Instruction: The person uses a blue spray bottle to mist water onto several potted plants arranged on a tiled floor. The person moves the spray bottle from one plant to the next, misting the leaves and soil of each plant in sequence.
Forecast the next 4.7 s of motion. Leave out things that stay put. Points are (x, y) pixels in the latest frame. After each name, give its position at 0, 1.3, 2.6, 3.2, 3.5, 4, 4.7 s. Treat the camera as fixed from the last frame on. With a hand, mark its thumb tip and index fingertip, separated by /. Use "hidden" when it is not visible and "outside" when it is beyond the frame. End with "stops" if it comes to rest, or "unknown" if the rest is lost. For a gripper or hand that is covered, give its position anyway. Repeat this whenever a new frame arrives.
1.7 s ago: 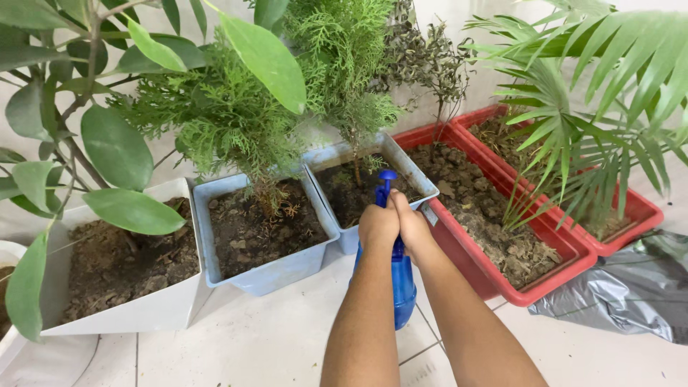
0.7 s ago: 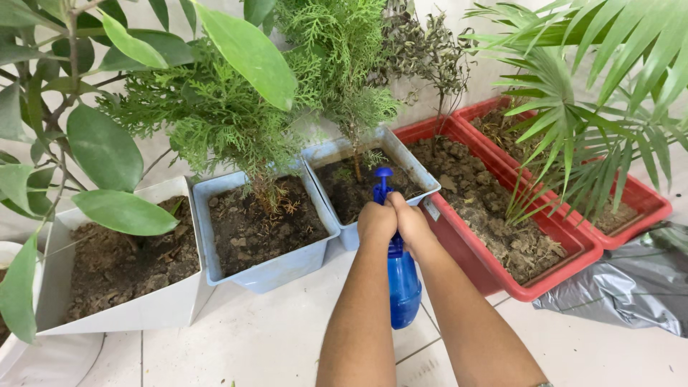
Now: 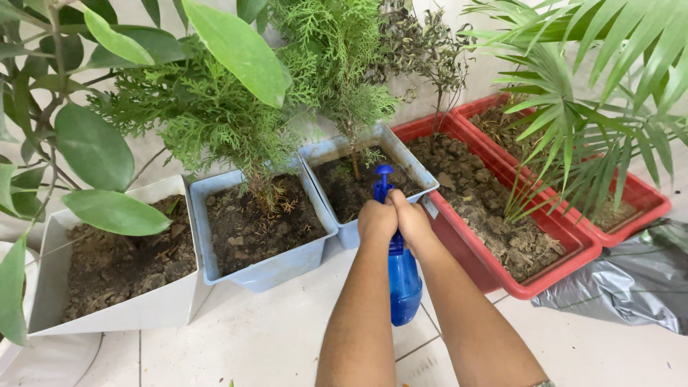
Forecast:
blue pump spray bottle: (397, 256) (409, 255) (412, 256) (415, 248) (410, 252) (423, 246) (416, 250)
left hand: (392, 193)/(383, 212) (420, 192)/(389, 188) (421, 224)/(431, 216) (449, 188)/(452, 172) (417, 228)/(421, 222) (485, 178)/(488, 165) (453, 198)/(461, 182)
right hand: (391, 190)/(382, 204) (406, 222)/(398, 231) (404, 266)/(414, 252) (404, 264)/(413, 255) (401, 268)/(410, 259) (410, 270)/(419, 241) (407, 268)/(419, 250)

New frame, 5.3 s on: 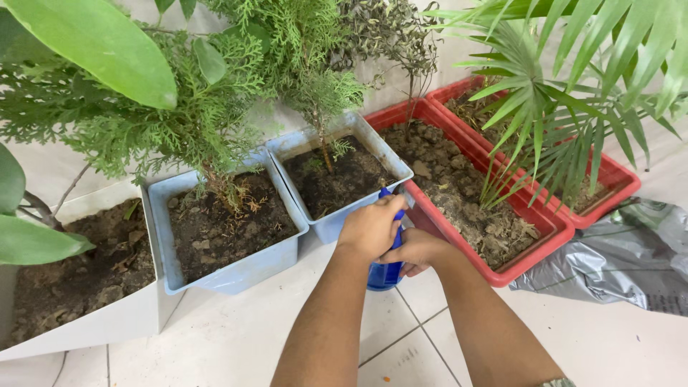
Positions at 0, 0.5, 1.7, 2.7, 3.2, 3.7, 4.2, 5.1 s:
blue pump spray bottle: (387, 247) (394, 241) (388, 243) (387, 248) (397, 255) (424, 218) (410, 209) (414, 215)
left hand: (399, 219)/(399, 209) (446, 167)/(449, 142) (420, 187)/(423, 158) (417, 192)/(414, 169) (399, 200)/(373, 199) (425, 162)/(417, 190) (417, 154)/(417, 177) (416, 159)/(416, 178)
right hand: (377, 263)/(386, 250) (381, 261)/(393, 243) (380, 260)/(400, 224) (378, 266)/(387, 243) (399, 215)/(388, 223) (416, 162)/(407, 180) (412, 158)/(406, 173) (412, 159)/(408, 174)

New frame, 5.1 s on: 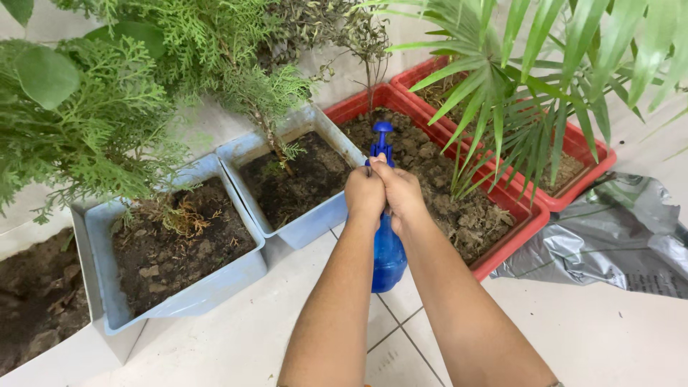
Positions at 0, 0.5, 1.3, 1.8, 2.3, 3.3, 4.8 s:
blue pump spray bottle: (383, 219) (383, 220) (374, 218) (371, 217) (374, 214) (373, 209) (371, 207)
left hand: (380, 156)/(383, 176) (381, 159)/(383, 176) (383, 157)/(381, 183) (392, 156)/(384, 171) (384, 151)/(382, 176) (388, 152)/(383, 177) (394, 153)/(389, 173)
right hand: (374, 158)/(373, 174) (376, 159)/(372, 173) (379, 156)/(371, 176) (379, 157)/(376, 169) (378, 157)/(374, 173) (384, 154)/(376, 173) (392, 156)/(380, 169)

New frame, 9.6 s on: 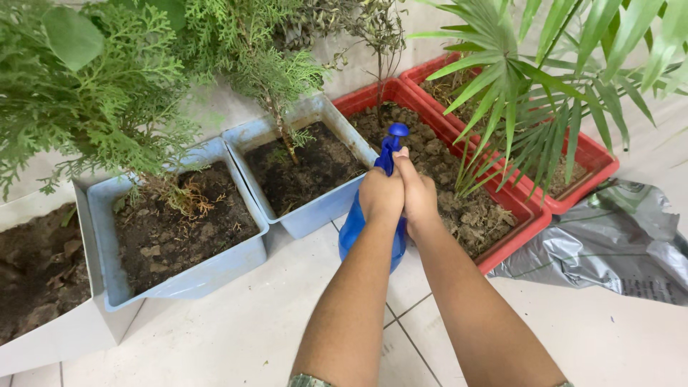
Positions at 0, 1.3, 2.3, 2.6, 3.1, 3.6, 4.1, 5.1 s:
blue pump spray bottle: (380, 207) (377, 207) (386, 238) (388, 232) (381, 236) (386, 230) (380, 235) (383, 229)
left hand: (402, 155)/(390, 178) (399, 158)/(391, 175) (395, 173)/(391, 159) (407, 114)/(407, 93) (398, 196)/(393, 191) (434, 133)/(433, 114) (397, 199)/(403, 186) (427, 154)/(430, 130)
right hand: (400, 157)/(390, 177) (396, 160)/(387, 174) (370, 237)/(380, 204) (374, 248)/(378, 217) (376, 246)/(382, 220) (378, 248)/(388, 229) stops

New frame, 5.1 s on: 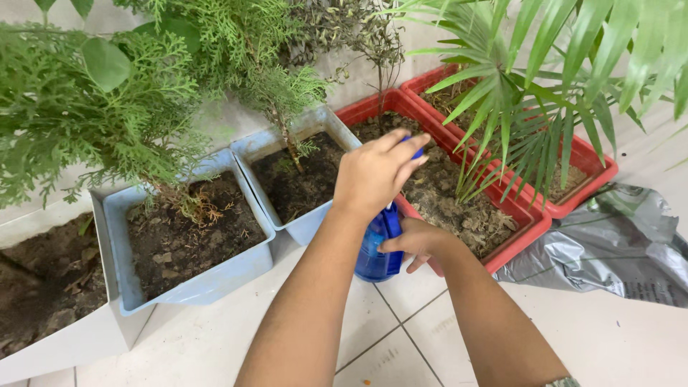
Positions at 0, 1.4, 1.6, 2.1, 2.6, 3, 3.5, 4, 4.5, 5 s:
blue pump spray bottle: (382, 234) (380, 238) (379, 237) (378, 237) (381, 233) (378, 236) (382, 227) (389, 221) stops
left hand: (421, 161)/(423, 138) (398, 205)/(398, 195) (418, 159)/(419, 139) (396, 207)/(392, 197) (419, 147)/(412, 127) (393, 201)/(391, 187) (376, 171)/(370, 201) (395, 171)/(386, 191) stops
right hand: (378, 252)/(384, 233) (377, 252)/(386, 233) (376, 249)/(388, 233) (373, 252)/(378, 232) (373, 249)/(380, 233) (373, 242)/(369, 237) (380, 167)/(374, 182) (383, 166)/(378, 183) (388, 159)/(382, 184) (389, 160)/(383, 184)

